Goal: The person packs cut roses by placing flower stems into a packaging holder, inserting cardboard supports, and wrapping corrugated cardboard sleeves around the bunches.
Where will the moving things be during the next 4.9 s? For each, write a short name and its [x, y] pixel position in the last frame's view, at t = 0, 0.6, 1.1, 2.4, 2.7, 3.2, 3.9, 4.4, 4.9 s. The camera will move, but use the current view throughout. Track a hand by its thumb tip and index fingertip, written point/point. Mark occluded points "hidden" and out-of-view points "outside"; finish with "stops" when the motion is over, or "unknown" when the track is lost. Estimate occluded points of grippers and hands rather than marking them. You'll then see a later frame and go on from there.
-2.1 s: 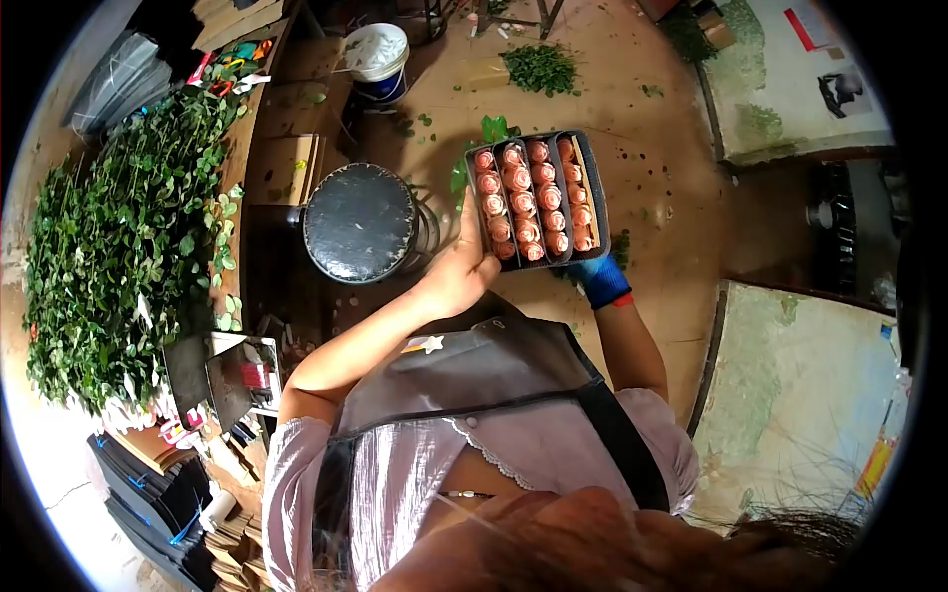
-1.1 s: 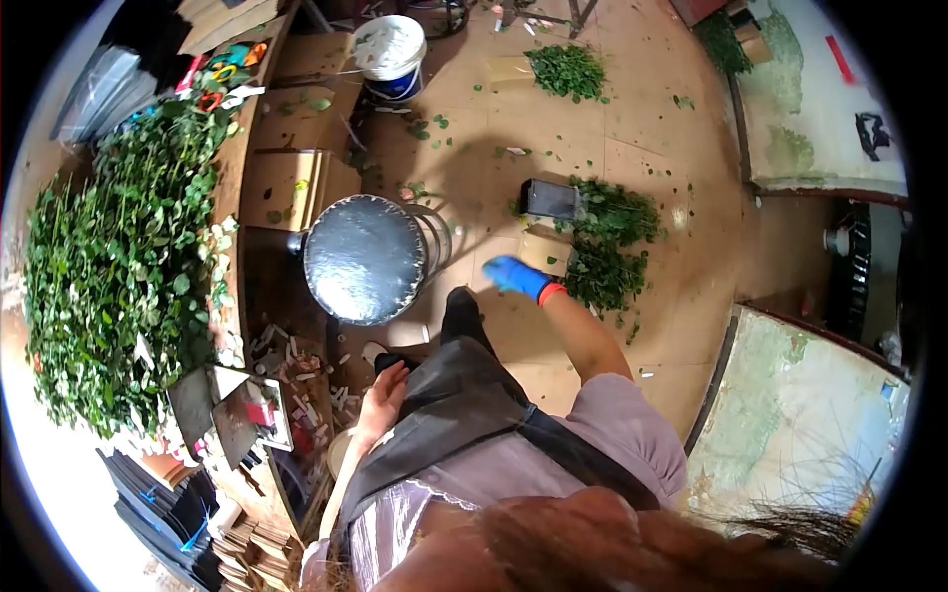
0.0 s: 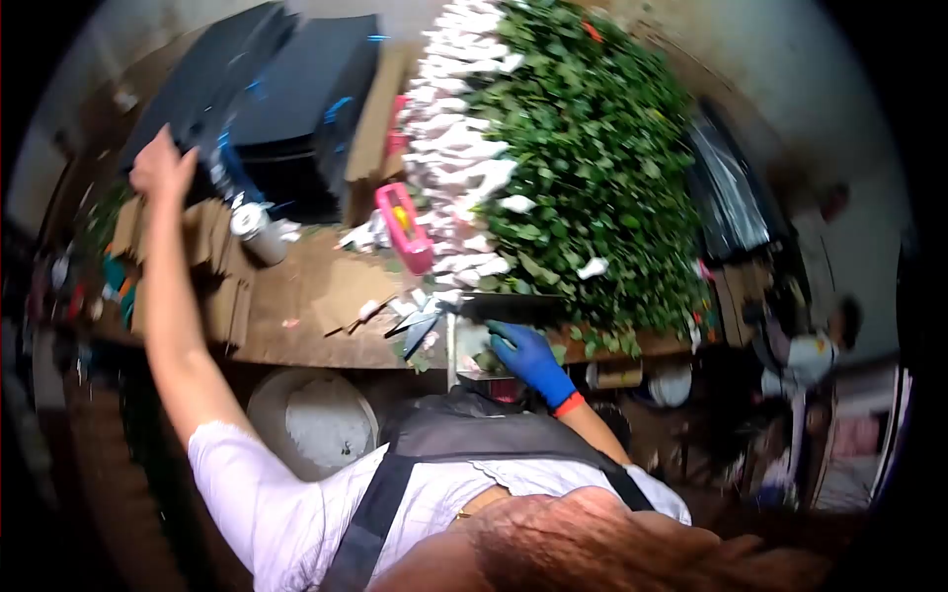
black corrugated sheet: [200, 81] [254, 44] [595, 283] [504, 335] [503, 339] [516, 309] [523, 306] [513, 318] [513, 318]
brown cardboard square: [355, 292] [355, 292] [355, 292] [355, 292] [355, 292] [355, 292] [440, 342] [474, 341] [480, 337]
left hand: [186, 152]/[169, 130] [253, 101]/[258, 66] [519, 271]/[507, 231] [492, 361]/[492, 318] [491, 360]/[488, 320] [485, 353]/[488, 323] [489, 360]/[488, 336] [452, 350]/[456, 328] [480, 360]/[480, 349]
right hand: [495, 341]/[491, 324] [494, 348]/[495, 312] [679, 305]/[677, 273] [530, 311]/[523, 284] [513, 308]/[507, 279] [418, 359]/[405, 338] [461, 338]/[452, 323] [488, 348]/[496, 356] [571, 324]/[567, 313]

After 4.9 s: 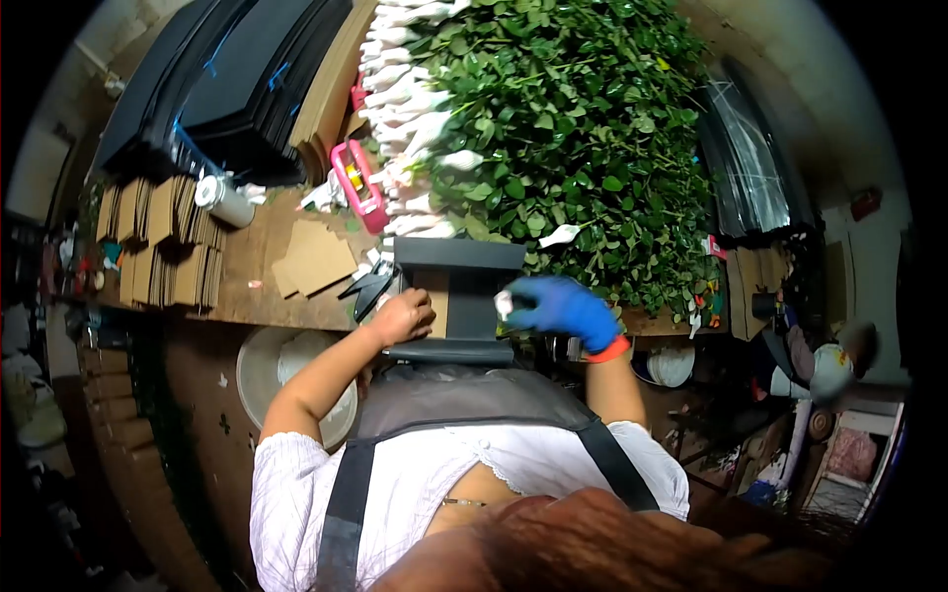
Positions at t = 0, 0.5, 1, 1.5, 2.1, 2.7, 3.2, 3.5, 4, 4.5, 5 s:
long-stemmed rose: hidden [549, 71] [533, 322] [520, 331] hidden hidden hidden hidden hidden hidden hidden
long-stemmed rose: hidden hidden hidden [556, 137] [517, 290] [529, 317] [529, 317] [529, 317] hidden hidden hidden
long-stemmed rose: hidden hidden hidden hidden hidden hidden outside [587, 50] [523, 316] stops
left hand: [427, 329]/[427, 317] [428, 326]/[428, 314] [430, 337]/[425, 287] [429, 335]/[431, 324] [429, 336]/[429, 300] [429, 334]/[431, 306] [429, 331]/[437, 316] [430, 323]/[438, 316] [426, 316]/[425, 287] [429, 320]/[431, 290] [432, 321]/[435, 292]
right hand: [512, 302]/[514, 288] [615, 103]/[613, 80] [580, 318]/[572, 305] [597, 175]/[597, 158] [566, 296]/[553, 280] [591, 165]/[594, 151] [613, 6]/outside [667, 108]/[655, 76] [582, 308]/[566, 295] [570, 315]/[561, 306] [603, 264]/[604, 251]

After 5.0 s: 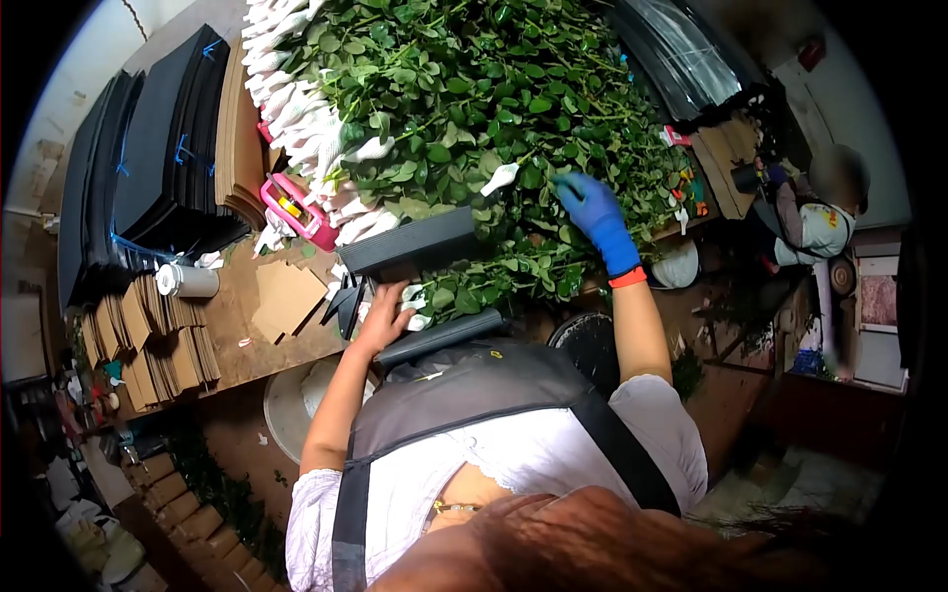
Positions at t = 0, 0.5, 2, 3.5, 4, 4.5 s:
long-stemmed rose: hidden [473, 117] [507, 269] stops
long-stemmed rose: hidden hidden hidden [403, 5] outside outside
right hand: [557, 193]/[554, 179] [506, 125]/[500, 112] [567, 247]/[556, 239] [439, 2]/outside outside outside

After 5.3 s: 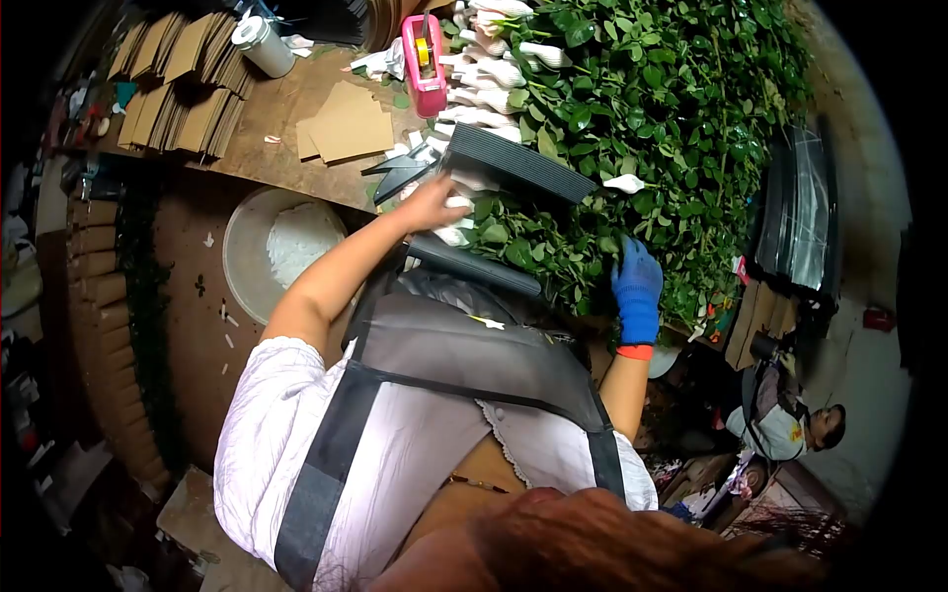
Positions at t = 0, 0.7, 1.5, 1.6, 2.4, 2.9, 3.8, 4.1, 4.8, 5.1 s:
white foam bud nets: hidden hidden hidden [407, 157] [443, 190] [400, 175] [414, 202] [439, 214] [416, 218] [320, 225]
left hand: [468, 214]/[461, 189] [457, 182]/[454, 184] [448, 174]/[448, 171] [415, 160]/[418, 169] [458, 192]/[447, 196] [415, 177]/[405, 186] [436, 216]/[420, 207] [443, 225]/[434, 224] [430, 216]/[423, 228] [325, 227]/[318, 227]
right hand: [610, 260]/[614, 235] [504, 197]/[510, 180] [495, 198]/[495, 193] [496, 202]/[496, 199] [491, 206]/[493, 203] [485, 225]/[497, 214] [486, 231]/[496, 210] [473, 241]/[478, 233] [469, 236]/[472, 236] [468, 235]/[473, 237]

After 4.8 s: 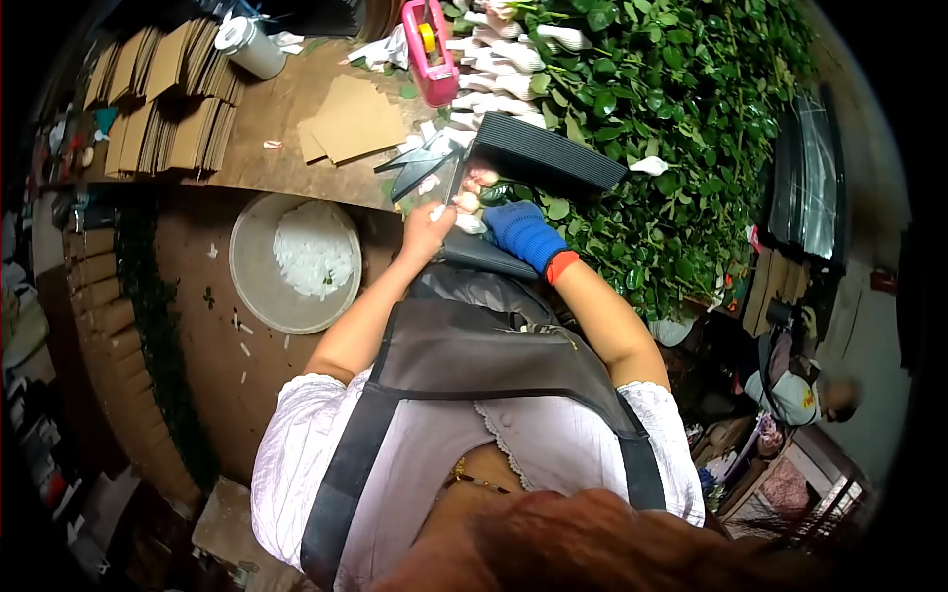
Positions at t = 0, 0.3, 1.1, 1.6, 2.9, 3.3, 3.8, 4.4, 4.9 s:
white foam bud nets: [437, 213] [336, 230] hidden hidden hidden hidden hidden hidden hidden
left hand: [451, 210]/[446, 222] [342, 231]/[334, 231] [449, 222]/[468, 180] [470, 234]/[468, 182] [481, 204]/[475, 184] [487, 194]/[470, 165] [482, 192]/[469, 177] [478, 185]/[456, 161] [403, 173]/[400, 167]
right hand: [494, 227]/[496, 226] [492, 225]/[497, 227] [494, 227]/[497, 230] [497, 222]/[503, 215] [504, 202]/[519, 198] [496, 201]/[508, 199] [507, 196]/[506, 180] [506, 197]/[505, 179] [464, 230]/[467, 212]

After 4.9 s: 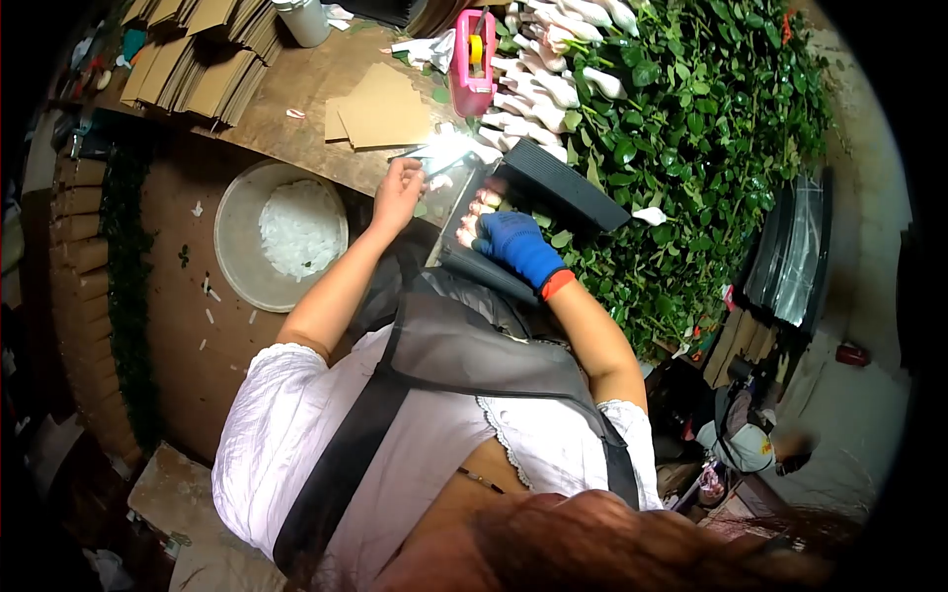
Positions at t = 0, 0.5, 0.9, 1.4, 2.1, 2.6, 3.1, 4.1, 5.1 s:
black corrugated sheet: hidden outside outside [612, 149] [577, 151] [558, 157] [589, 149] [590, 151] [576, 144]
brown cardboard square: [385, 107] [385, 107] [385, 107] [385, 107] [385, 107] [385, 107] [379, 111] [504, 215] [504, 216]
left hand: [420, 173]/[418, 167] outside [516, 64]/[537, 48] [477, 203]/[466, 206] [504, 239]/[530, 211] [504, 243]/[521, 211] [502, 223]/[526, 209] [495, 234]/[507, 215] [497, 234]/[500, 229]
right hand: [469, 241]/[474, 224] [493, 246]/[494, 230] [536, 217]/[524, 186] [578, 262]/[582, 264] [508, 260]/[505, 247] [519, 183]/[528, 164] [404, 142]/[395, 126] [511, 229]/[509, 222] [725, 164]/[738, 153]

